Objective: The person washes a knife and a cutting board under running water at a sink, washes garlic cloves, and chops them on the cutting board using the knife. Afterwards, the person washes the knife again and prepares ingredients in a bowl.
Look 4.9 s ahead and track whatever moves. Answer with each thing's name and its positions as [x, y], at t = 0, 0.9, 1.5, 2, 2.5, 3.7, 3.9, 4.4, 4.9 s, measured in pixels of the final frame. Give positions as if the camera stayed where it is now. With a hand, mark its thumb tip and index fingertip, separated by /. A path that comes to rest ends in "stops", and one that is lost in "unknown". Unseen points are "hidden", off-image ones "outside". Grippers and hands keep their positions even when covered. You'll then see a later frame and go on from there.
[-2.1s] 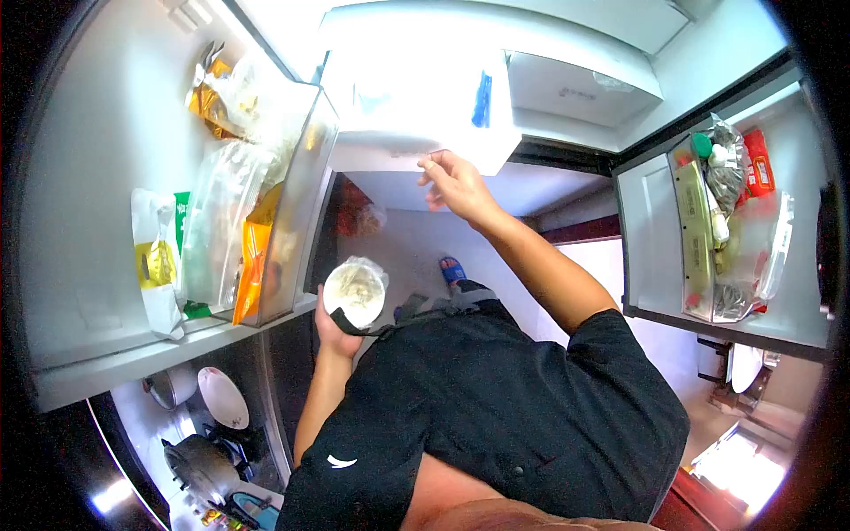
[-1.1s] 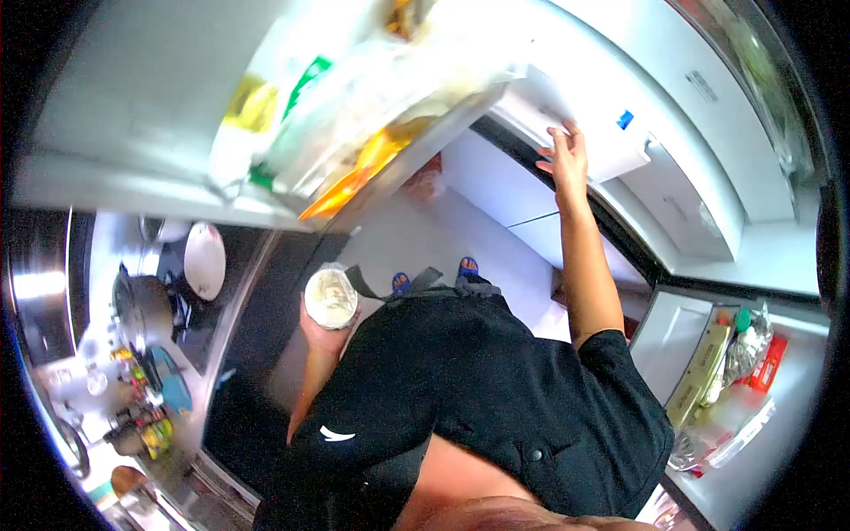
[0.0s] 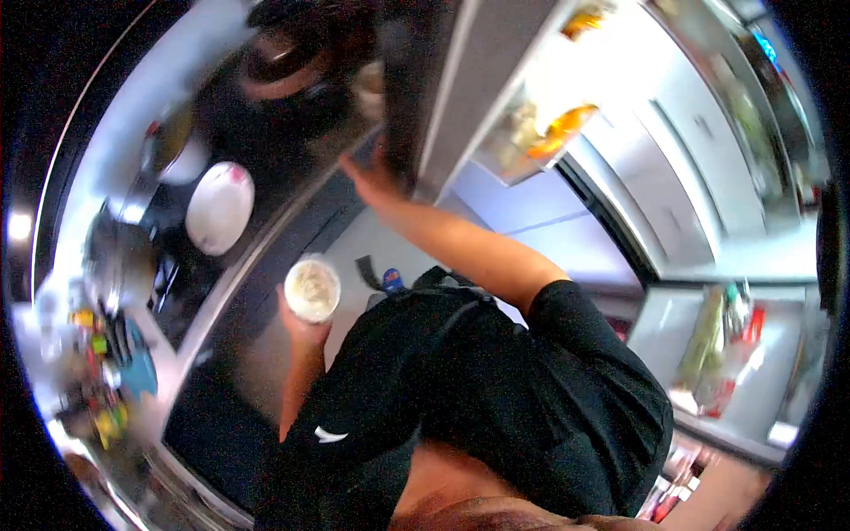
small white bowl of garlic: [312, 289] [396, 252] [395, 286] [344, 379] [240, 453] [154, 478] [146, 471] [138, 438] [129, 417]
clear plastic wrap: [313, 284] [406, 250] [398, 283] [340, 379] [235, 454] [163, 493] [156, 484] [144, 445] [137, 425]
left fridge door: [478, 86] [632, 99] stops
right fridge door: [724, 365] [724, 365] [705, 349] [706, 245] stops
left hand: [285, 285]/[306, 269] [360, 231]/[395, 226] [351, 277]/[383, 262] [309, 388]/[328, 356] [226, 462]/[231, 444] [156, 484]/[152, 471] [147, 473]/[145, 462] [140, 444]/[140, 435] [134, 423]/[139, 418]
right hand: [336, 156]/[380, 135] [571, 364]/[572, 366] [581, 341]/[582, 341] [463, 299]/[457, 285] [241, 430]/[248, 431] [177, 491]/[173, 493] [171, 483]/[166, 486] [137, 444]/[135, 440] [139, 371]/[131, 359]

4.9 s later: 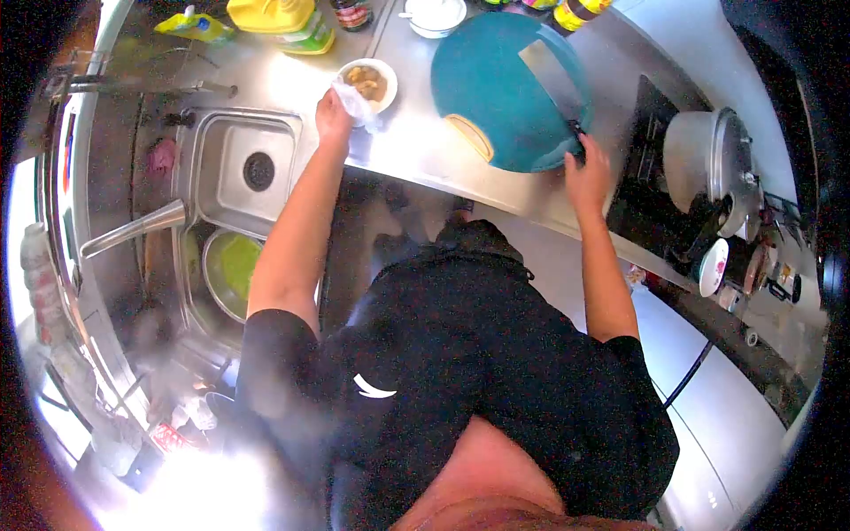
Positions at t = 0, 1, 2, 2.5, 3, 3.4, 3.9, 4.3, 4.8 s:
cleaver with black handle: [555, 88] [554, 86] [234, 198] [228, 194] [242, 180] [243, 169] [252, 189] [272, 200] [274, 182]
left hand: [333, 87]/[344, 88] [342, 190]/[346, 180] [180, 200]/[168, 200] [181, 217]/[171, 212] [240, 209]/[219, 194] [202, 194]/[206, 191] [193, 209]/[204, 209] [282, 234]/[303, 221] [288, 220]/[304, 217]
right hand: [568, 155]/[581, 136] [581, 164]/[588, 158] [245, 215]/[248, 198] [235, 208]/[240, 190] [231, 184]/[247, 202] [232, 196]/[266, 189] [285, 215]/[293, 202] [338, 228]/[329, 206] [341, 245]/[330, 218]

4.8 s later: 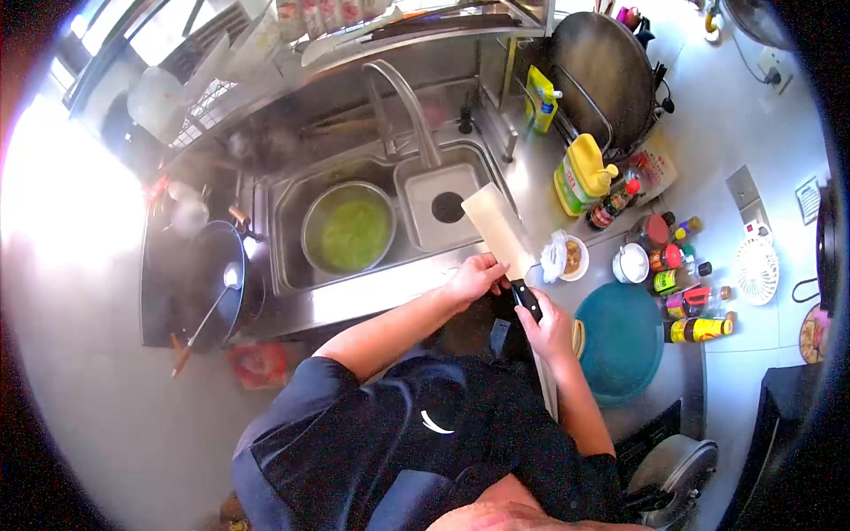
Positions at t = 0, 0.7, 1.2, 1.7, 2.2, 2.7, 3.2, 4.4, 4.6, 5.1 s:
cleaver with black handle: [501, 236] [426, 8] [419, 8] hidden hidden hidden hidden hidden hidden hidden
round teal cutting board: [619, 342] [619, 342] [619, 342] [619, 342] [619, 342] [614, 345] [615, 361] [414, 244] [405, 225] [431, 215]
left hand: [508, 262]/[509, 272] [430, 214]/[449, 214] [403, 216]/[421, 216] [436, 231]/[454, 237] [560, 330]/[555, 333] [573, 342]/[560, 326] [589, 354]/[582, 352] [352, 268]/[372, 255] [361, 254]/[376, 240] [391, 233]/[407, 224]
right hand: [521, 306]/[533, 289] [458, 53]/[478, 43] [436, 32]/[459, 29] [531, 71]/[539, 79] [572, 386]/[571, 388] [584, 414]/[583, 414] [610, 413]/[602, 400] [479, 225]/[483, 228] [481, 175]/[481, 154] [421, 153]/[404, 143]

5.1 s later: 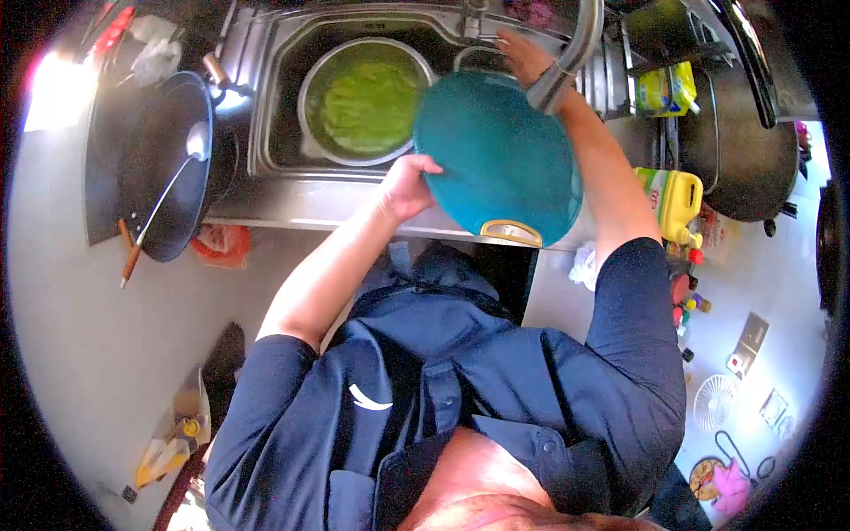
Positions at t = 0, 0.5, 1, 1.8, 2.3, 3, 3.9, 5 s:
round teal cutting board: [498, 159] [497, 146] [491, 143] [481, 128] [480, 140] [496, 143] [473, 141] [465, 132]
left hand: [439, 169]/[462, 156] [443, 150]/[466, 139] [441, 143]/[461, 137] [442, 141]/[458, 128] [436, 144]/[452, 132] [446, 137]/[465, 128] [444, 180]/[451, 157] [442, 184]/[452, 161]
right hand: [512, 58]/[496, 35] [497, 118]/[511, 95] [455, 125]/[463, 96] [485, 157]/[494, 128] [488, 111]/[502, 97] [460, 143]/[453, 109] [544, 134]/[563, 140] [487, 150]/[497, 124]

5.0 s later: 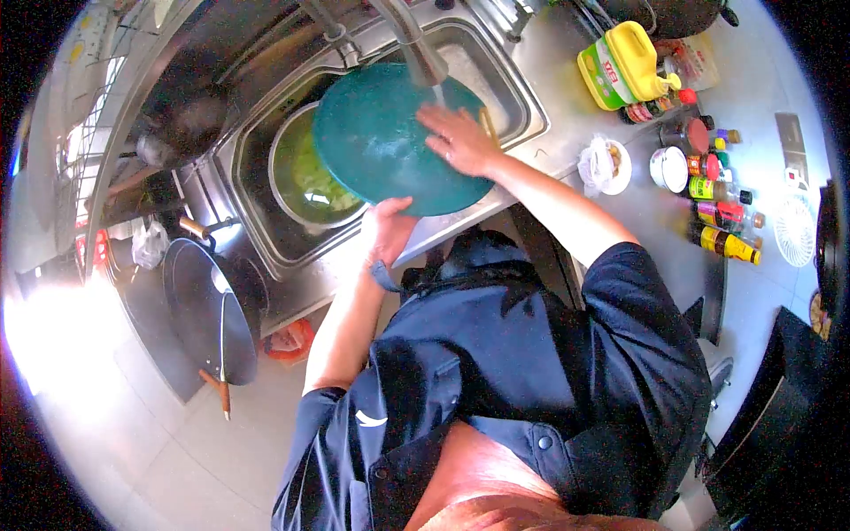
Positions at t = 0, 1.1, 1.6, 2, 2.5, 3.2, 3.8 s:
round teal cutting board: [405, 139] [416, 136] [417, 152] [415, 150] [411, 163] [415, 182] [501, 225]
left hand: [405, 200]/[406, 172] [403, 189]/[409, 160] [394, 201]/[403, 170] [387, 203]/[396, 170] [378, 211]/[388, 171] [413, 269]/[417, 212] [495, 341]/[495, 278]
right hand: [428, 143]/[422, 115] [444, 165]/[423, 145] [405, 62]/[403, 50] [376, 45]/[377, 41] [423, 45]/[425, 40] [516, 212]/[506, 218] [582, 306]/[574, 287]

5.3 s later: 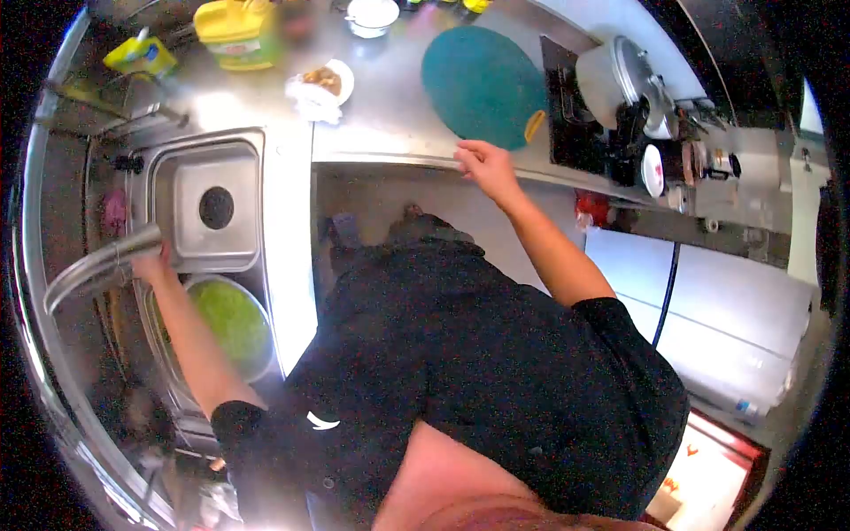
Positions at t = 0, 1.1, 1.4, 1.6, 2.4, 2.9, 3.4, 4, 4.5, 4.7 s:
clear plastic wrap: [312, 102] [312, 102] [312, 102] [312, 102] [312, 102] [311, 111] [293, 114] [277, 113] [294, 93] [297, 90]
peeled garlic clove: hidden hidden hidden hidden hidden hidden hidden [404, 68] [487, 82] [485, 85]
left hand: [146, 236]/[141, 234] [170, 240]/[170, 231] [145, 252]/[149, 245] [132, 252]/[142, 236] [239, 168]/[231, 156] [300, 130]/[302, 115] [285, 127]/[279, 115] [269, 123]/[256, 109] [304, 90]/[301, 75] [309, 88]/[307, 72]
right hand: [461, 150]/[461, 144] [190, 243]/[188, 241] [214, 227]/[221, 220] [207, 228]/[213, 223] [286, 163]/[286, 158] [341, 91]/[344, 86] [329, 101]/[339, 94] [405, 75]/[409, 61] [487, 86]/[489, 76] [485, 90]/[487, 80]

